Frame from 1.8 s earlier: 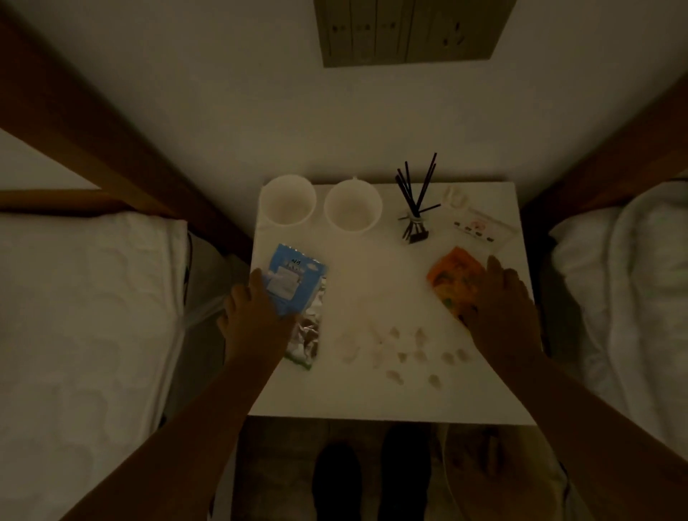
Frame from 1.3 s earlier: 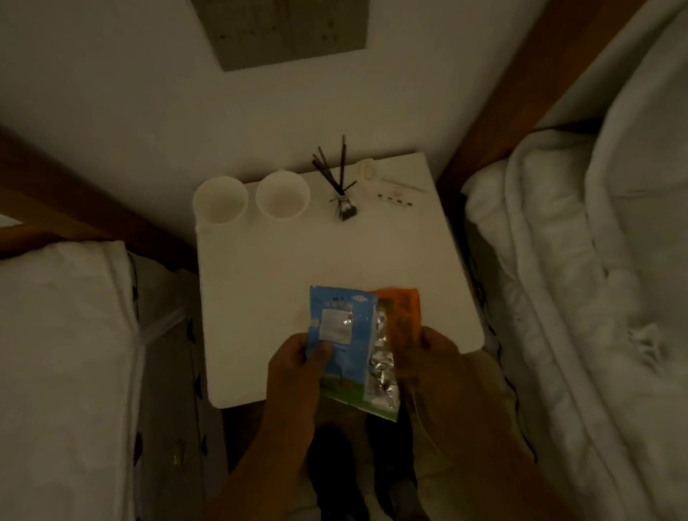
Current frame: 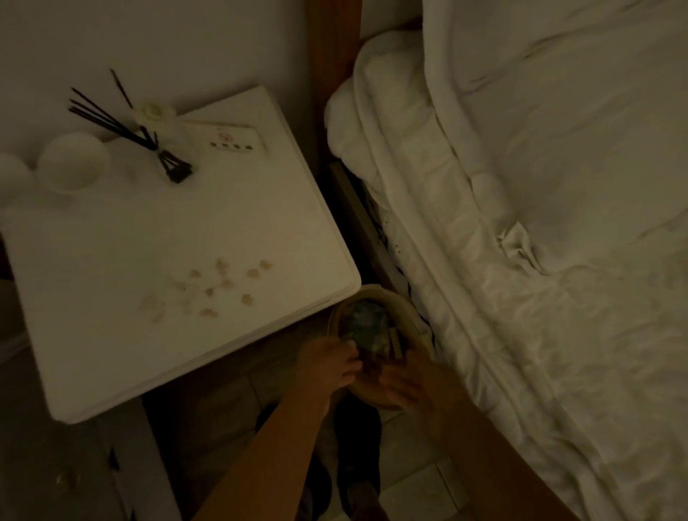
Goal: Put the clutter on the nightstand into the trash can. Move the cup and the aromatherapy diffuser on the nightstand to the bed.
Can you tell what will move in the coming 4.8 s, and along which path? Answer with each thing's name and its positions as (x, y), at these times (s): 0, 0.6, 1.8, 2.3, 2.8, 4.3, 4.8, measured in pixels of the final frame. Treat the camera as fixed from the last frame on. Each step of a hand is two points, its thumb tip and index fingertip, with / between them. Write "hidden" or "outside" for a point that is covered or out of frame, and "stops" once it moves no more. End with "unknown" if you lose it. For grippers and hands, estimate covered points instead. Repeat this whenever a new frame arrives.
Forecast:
white cup: (11, 180) (11, 180) outside outside outside hidden hidden
white cup: (73, 164) (73, 164) (26, 210) outside outside hidden hidden
left hand: (357, 348)/(359, 346) (85, 256)/(82, 266) (10, 260)/outside outside outside (63, 256)/(36, 238) (197, 178)/(146, 134)
right hand: (406, 355)/(398, 361) (138, 229)/(134, 229) (34, 243)/outside outside outside (160, 215)/(164, 209) (236, 146)/(231, 119)

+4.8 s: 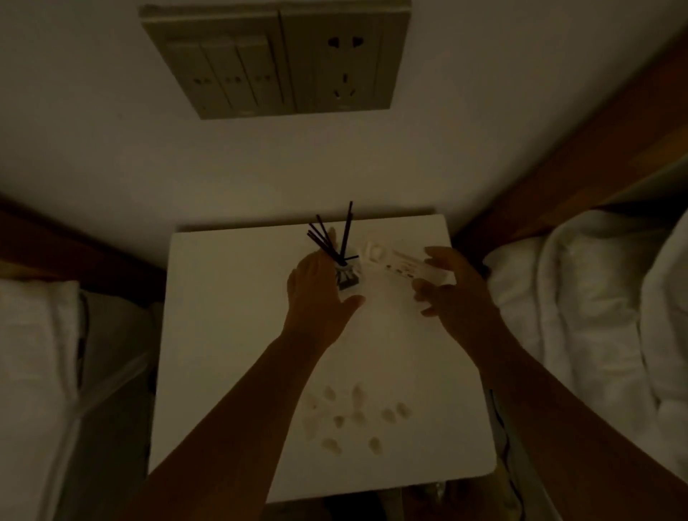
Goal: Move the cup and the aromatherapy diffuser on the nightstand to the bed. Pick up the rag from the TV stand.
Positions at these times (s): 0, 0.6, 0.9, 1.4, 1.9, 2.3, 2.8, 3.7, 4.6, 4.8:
reed diffuser with white flower: (346, 274) (112, 389) outside outside outside stops
small no-smoking sign: (411, 269) (192, 327) outside outside outside hidden hidden hidden hidden hidden
left hand: (361, 292)/(330, 237) (152, 377)/(130, 359) outside outside outside unknown
right hand: (415, 279)/(421, 253) (216, 322)/(203, 315) (13, 445)/outside outside outside unknown

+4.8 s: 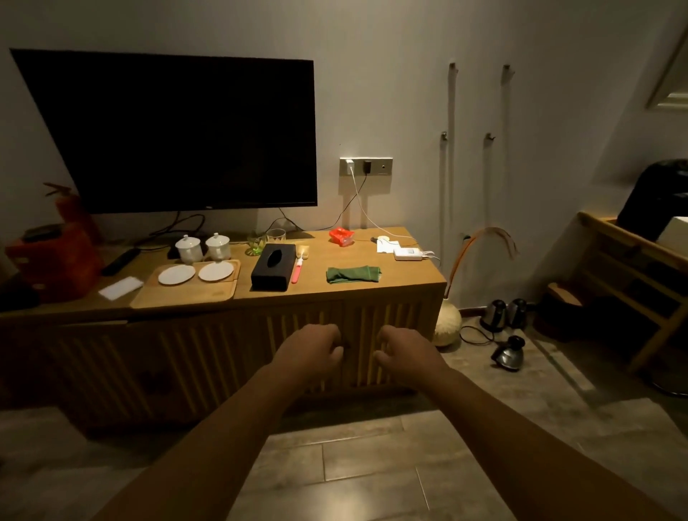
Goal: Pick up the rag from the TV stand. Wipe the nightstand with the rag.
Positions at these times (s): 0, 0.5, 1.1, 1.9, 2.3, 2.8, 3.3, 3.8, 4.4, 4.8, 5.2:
dark green rag: (354, 275) (354, 275) (355, 271) (410, 318) outside outside hidden hidden hidden hidden hidden
left hand: (343, 346)/(342, 339) (352, 255)/(350, 251) (343, 267)/(342, 266) (403, 305)/(407, 301) (449, 493)/(461, 492) outside unknown
right hand: (372, 350)/(375, 341) (369, 263)/(370, 259) (361, 269)/(363, 264) (410, 315)/(418, 320) outside outside unknown

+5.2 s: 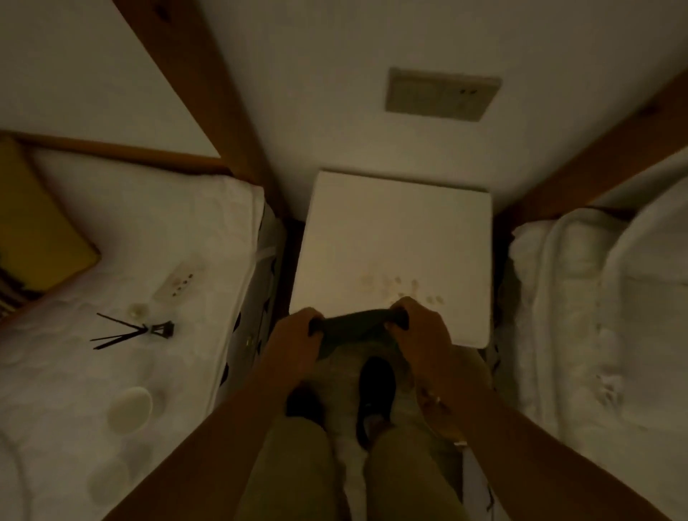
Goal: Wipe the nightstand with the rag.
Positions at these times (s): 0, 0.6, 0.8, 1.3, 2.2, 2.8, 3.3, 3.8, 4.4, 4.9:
dark green rag: (357, 328) (353, 301) (355, 305) (397, 198) (445, 239) (446, 279) (344, 286) (282, 313) (226, 438) (165, 508)
left hand: (317, 327)/(324, 323) (326, 302)/(334, 277) (339, 336)/(347, 304) (391, 215)/(390, 196) (440, 263)/(439, 236) (447, 304)/(444, 277) (343, 308)/(338, 289) (282, 305)/(282, 304) (221, 432)/(219, 414) (112, 505)/(110, 499)
right hand: (387, 322)/(391, 316) (368, 313)/(376, 294) (344, 331)/(359, 305) (391, 220)/(399, 196) (432, 267)/(447, 235) (434, 307)/(450, 276) (342, 312)/(341, 282) (289, 311)/(277, 291) (225, 449)/(214, 449) (135, 505)/(143, 501)

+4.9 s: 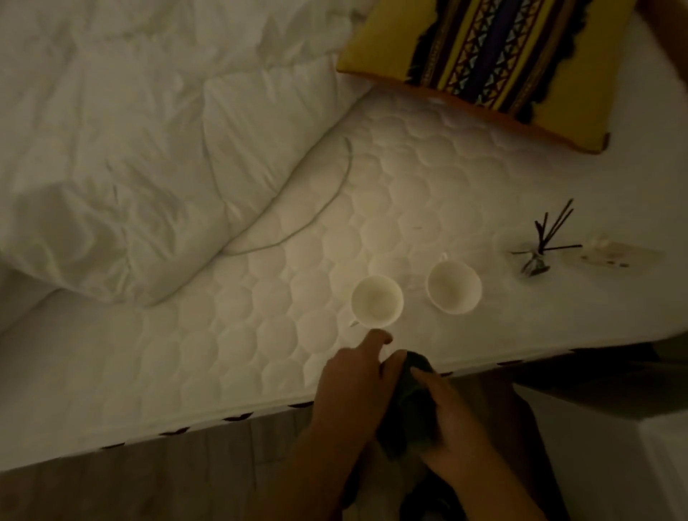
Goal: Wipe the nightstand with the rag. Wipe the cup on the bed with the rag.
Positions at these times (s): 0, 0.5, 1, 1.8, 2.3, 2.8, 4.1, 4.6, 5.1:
white cup: (376, 302) (375, 298) (358, 357) (358, 361) (364, 358) (373, 298) (343, 300) stops
white cup: (453, 287) (453, 287) (453, 287) (453, 287) (453, 287) (453, 287) hidden (495, 368) (467, 322)
dark green rag: (411, 406) (408, 357) (382, 332) (391, 335) (387, 331) (380, 383) (518, 346) (548, 355) (505, 337)
left hand: (404, 347)/(391, 332) (394, 314)/(377, 274) (355, 300)/(368, 299) (369, 300)/(380, 318) (368, 292)/(379, 318) (366, 265)/(361, 258) (511, 289)/(506, 295) (491, 314)/(488, 323) (468, 294)/(474, 315)
right hand: (406, 370)/(389, 361) (404, 339)/(418, 319) (373, 289)/(358, 294) (403, 290)/(394, 296) (389, 284)/(385, 303) (393, 334)/(375, 335) (523, 319)/(522, 289) (542, 323)/(517, 312) (478, 331)/(485, 311)

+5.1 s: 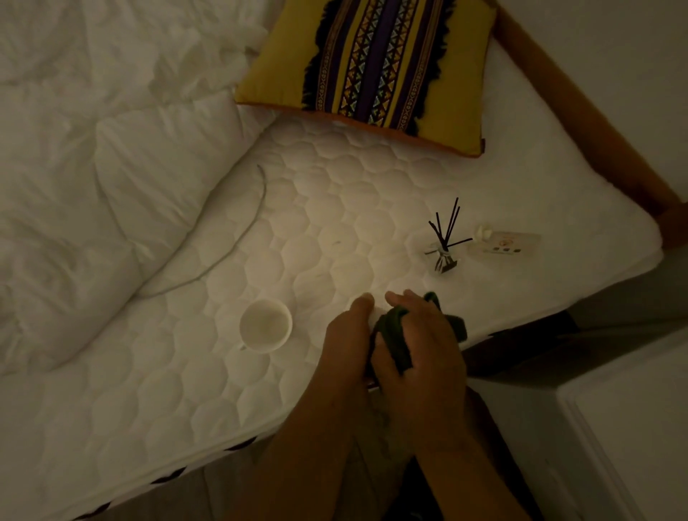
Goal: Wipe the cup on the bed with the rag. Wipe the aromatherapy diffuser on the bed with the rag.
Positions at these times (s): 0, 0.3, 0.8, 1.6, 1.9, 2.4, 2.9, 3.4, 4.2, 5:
white cup: (375, 325) (372, 323) (366, 319) (330, 303) stops
reed diffuser with white flower: (445, 260) (445, 260) (445, 260) (444, 256) (447, 258) (496, 278) (507, 276) (508, 298) (412, 275) (419, 276)
dark green rag: (402, 333) (394, 335) (417, 366) (498, 370) (511, 339) (507, 300) (528, 313) (515, 318) (506, 352) (556, 399)
left hand: (371, 298)/(386, 318) (380, 307)/(393, 314) (395, 323)/(379, 290) (461, 262)/(441, 241) (459, 250)/(452, 243) (510, 280)/(517, 269) (513, 270)/(522, 264) (518, 294)/(528, 291) (416, 271)/(409, 250) (495, 249)/(491, 240)
right hand: (375, 332)/(384, 312) (375, 330)/(380, 310) (407, 322)/(401, 336) (500, 326)/(495, 326) (515, 308)/(514, 303) (509, 246)/(501, 256) (545, 285)/(535, 267) (511, 259)/(505, 268) (520, 306)/(504, 310) (565, 343)/(544, 346)

